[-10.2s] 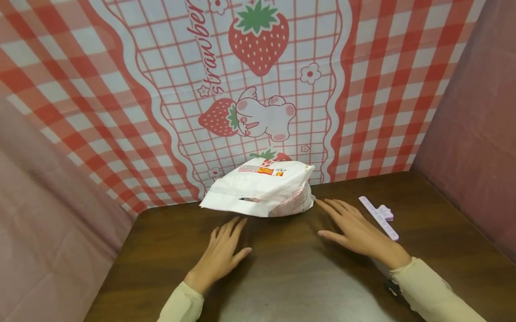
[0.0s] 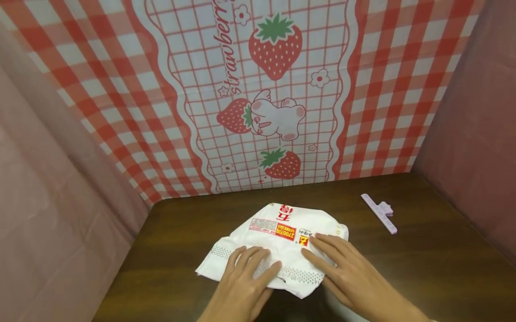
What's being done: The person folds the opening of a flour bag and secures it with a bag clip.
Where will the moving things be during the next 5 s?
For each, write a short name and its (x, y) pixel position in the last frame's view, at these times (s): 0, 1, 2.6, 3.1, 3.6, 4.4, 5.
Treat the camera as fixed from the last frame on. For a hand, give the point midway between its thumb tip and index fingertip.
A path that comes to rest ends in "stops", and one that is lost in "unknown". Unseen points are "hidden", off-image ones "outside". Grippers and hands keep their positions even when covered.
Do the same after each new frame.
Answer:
white flour bag with red print: (278, 248) (283, 239) (285, 224) (299, 226) (303, 227) (303, 230) (302, 232)
left hand: (280, 275) (244, 233) (222, 198) (293, 193) (312, 176) (318, 181) (314, 190)
right hand: (315, 262) (310, 221) (332, 199) (332, 200) unknown

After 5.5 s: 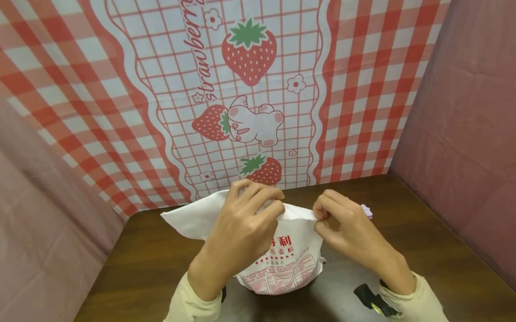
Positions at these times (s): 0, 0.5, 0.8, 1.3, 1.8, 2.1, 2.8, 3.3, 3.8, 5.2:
white flour bag with red print: (279, 245) (281, 246) (282, 246) (278, 248) (273, 249) (270, 248) (268, 249) (267, 248) (263, 247) (249, 249)
left hand: (282, 210) (277, 220) (277, 229) (269, 215) (256, 224) (254, 217) (257, 221) (256, 217) (256, 217) (250, 223)
right hand: (325, 220) (325, 229) (317, 236) (307, 215) (305, 225) (307, 227) (308, 229) (311, 228) (291, 223) (256, 224)

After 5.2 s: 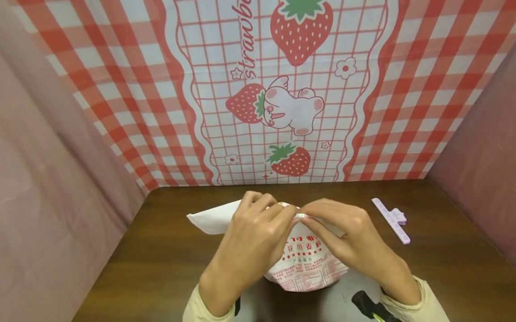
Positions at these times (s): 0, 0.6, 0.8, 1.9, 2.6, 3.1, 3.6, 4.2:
right hand: (306, 222) (307, 220) (312, 222) (359, 223) (399, 202) (401, 196) (400, 210) (402, 216)

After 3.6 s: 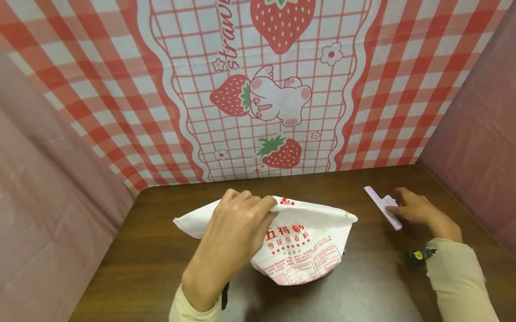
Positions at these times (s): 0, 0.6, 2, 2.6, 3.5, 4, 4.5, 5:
purple plastic bag clip: (385, 206) (390, 206) (389, 176) hidden (364, 189) (344, 198) (331, 201) (320, 207)
right hand: (392, 198) (394, 204) (384, 181) (377, 178) (374, 203) (356, 209) (347, 208) (342, 211)

